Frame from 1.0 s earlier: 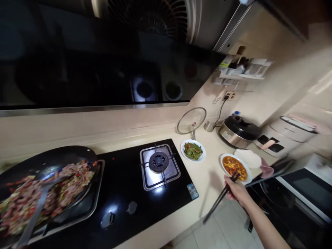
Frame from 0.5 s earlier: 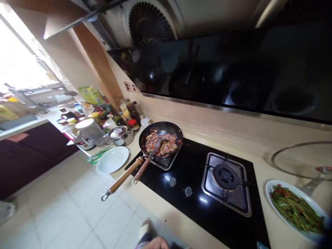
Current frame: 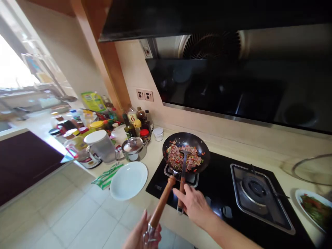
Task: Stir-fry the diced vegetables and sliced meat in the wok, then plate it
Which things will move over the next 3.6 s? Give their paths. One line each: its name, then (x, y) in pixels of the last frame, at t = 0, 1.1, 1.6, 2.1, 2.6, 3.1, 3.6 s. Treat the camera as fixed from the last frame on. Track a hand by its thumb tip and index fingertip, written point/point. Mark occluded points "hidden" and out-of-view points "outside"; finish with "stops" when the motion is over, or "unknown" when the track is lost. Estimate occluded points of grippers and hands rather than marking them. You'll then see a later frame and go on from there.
metal spatula with wooden handle: (183, 176) (195, 141) (193, 144) (180, 155) (197, 145) (196, 145) (184, 158)
right hand: (187, 198)/(177, 189) (196, 133)/(195, 135) (196, 138)/(196, 141) (184, 169)/(179, 171) (194, 131)/(192, 136) (202, 140)/(200, 142) (187, 170)/(181, 170)

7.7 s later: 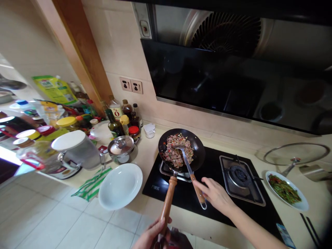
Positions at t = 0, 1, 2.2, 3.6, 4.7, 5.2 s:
metal spatula with wooden handle: (191, 174) (197, 145) (183, 162) (213, 142) (197, 149) (207, 148)
white serving plate: (121, 186) (121, 186) (121, 186) (121, 186) hidden (138, 162)
left hand: (165, 215)/(172, 222) (170, 221)/(170, 227) (168, 222)/(169, 224) (142, 210)/(143, 212) unknown
right hand: (204, 190)/(193, 181) (207, 144)/(205, 145) (193, 173)/(190, 176) (214, 136)/(213, 140) (210, 145)/(208, 145) (220, 147)/(217, 147)

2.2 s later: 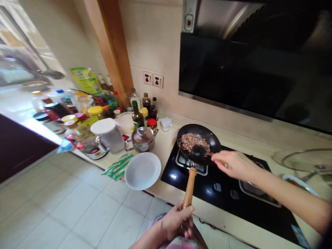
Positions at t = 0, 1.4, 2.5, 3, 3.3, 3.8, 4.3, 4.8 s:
metal spatula with wooden handle: (209, 155) (238, 139) (216, 146) (226, 146) (229, 148) (242, 135) (232, 146) (233, 151)
white serving plate: (143, 171) (143, 171) hidden (162, 151) (169, 141) (198, 138) stops
left hand: (193, 206)/(191, 209) (165, 193)/(164, 196) unknown
right hand: (223, 165)/(218, 167) (242, 133)/(241, 137) (231, 142)/(228, 143) (242, 145)/(238, 145) (244, 145)/(240, 146) (265, 131)/(258, 132) (250, 162)/(247, 154) (259, 175)/(249, 167)

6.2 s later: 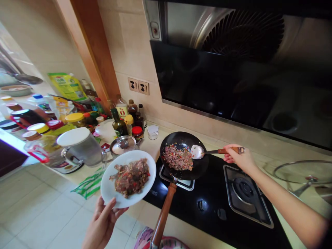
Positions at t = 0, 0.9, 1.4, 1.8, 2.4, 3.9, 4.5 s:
metal spatula with wooden handle: (215, 151) (215, 159) (205, 141) (194, 131) (200, 143) (216, 165) (203, 162)
white serving plate: (129, 178) (136, 177) (137, 178) (133, 185) (134, 183) (142, 181) (131, 182)
left hand: (120, 198)/(113, 187) (127, 195)/(121, 185) (128, 196)/(121, 186) (125, 204)/(118, 195) (127, 203)/(119, 193) (134, 199)/(126, 190) (122, 200)/(116, 190)
right hand: (224, 148)/(224, 148) (226, 157)/(225, 158) (209, 126)/(212, 132) (192, 112)/(198, 118) (202, 142)/(204, 142) (226, 179)/(224, 174) (215, 151)/(215, 154)

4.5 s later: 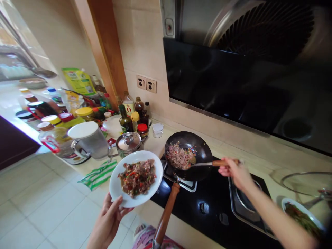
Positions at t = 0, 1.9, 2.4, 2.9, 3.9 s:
metal spatula with wooden handle: (209, 164) (230, 164) (226, 172) (237, 157) (196, 180)
white serving plate: (136, 178) (189, 155) (190, 156) (178, 159) (138, 177)
left hand: (127, 196)/(121, 186) (180, 160)/(176, 155) (179, 161)/(175, 156) (167, 166)/(163, 160) (128, 195)/(123, 184)
right hand: (223, 154)/(221, 157) (258, 195)/(252, 181) (259, 208)/(249, 197) (253, 174)/(250, 166) (212, 200)/(205, 202)

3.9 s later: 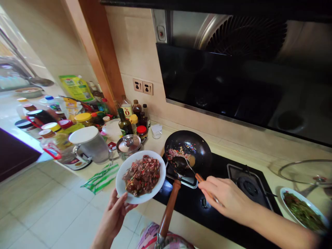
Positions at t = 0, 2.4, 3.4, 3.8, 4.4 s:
metal spatula with wooden handle: (195, 174) (232, 159) (197, 163) (206, 157) (209, 158)
white serving plate: (141, 176) (184, 155) (126, 193) (135, 186) (154, 166)
left hand: (131, 193)/(126, 184) (175, 161)/(170, 156) (121, 212)/(112, 206) (128, 205)/(119, 196) (144, 178)/(137, 169)
right hand: (210, 191)/(204, 193) (259, 175)/(255, 170) (211, 175)/(204, 172) (218, 146)/(218, 146) (224, 160)/(222, 160)

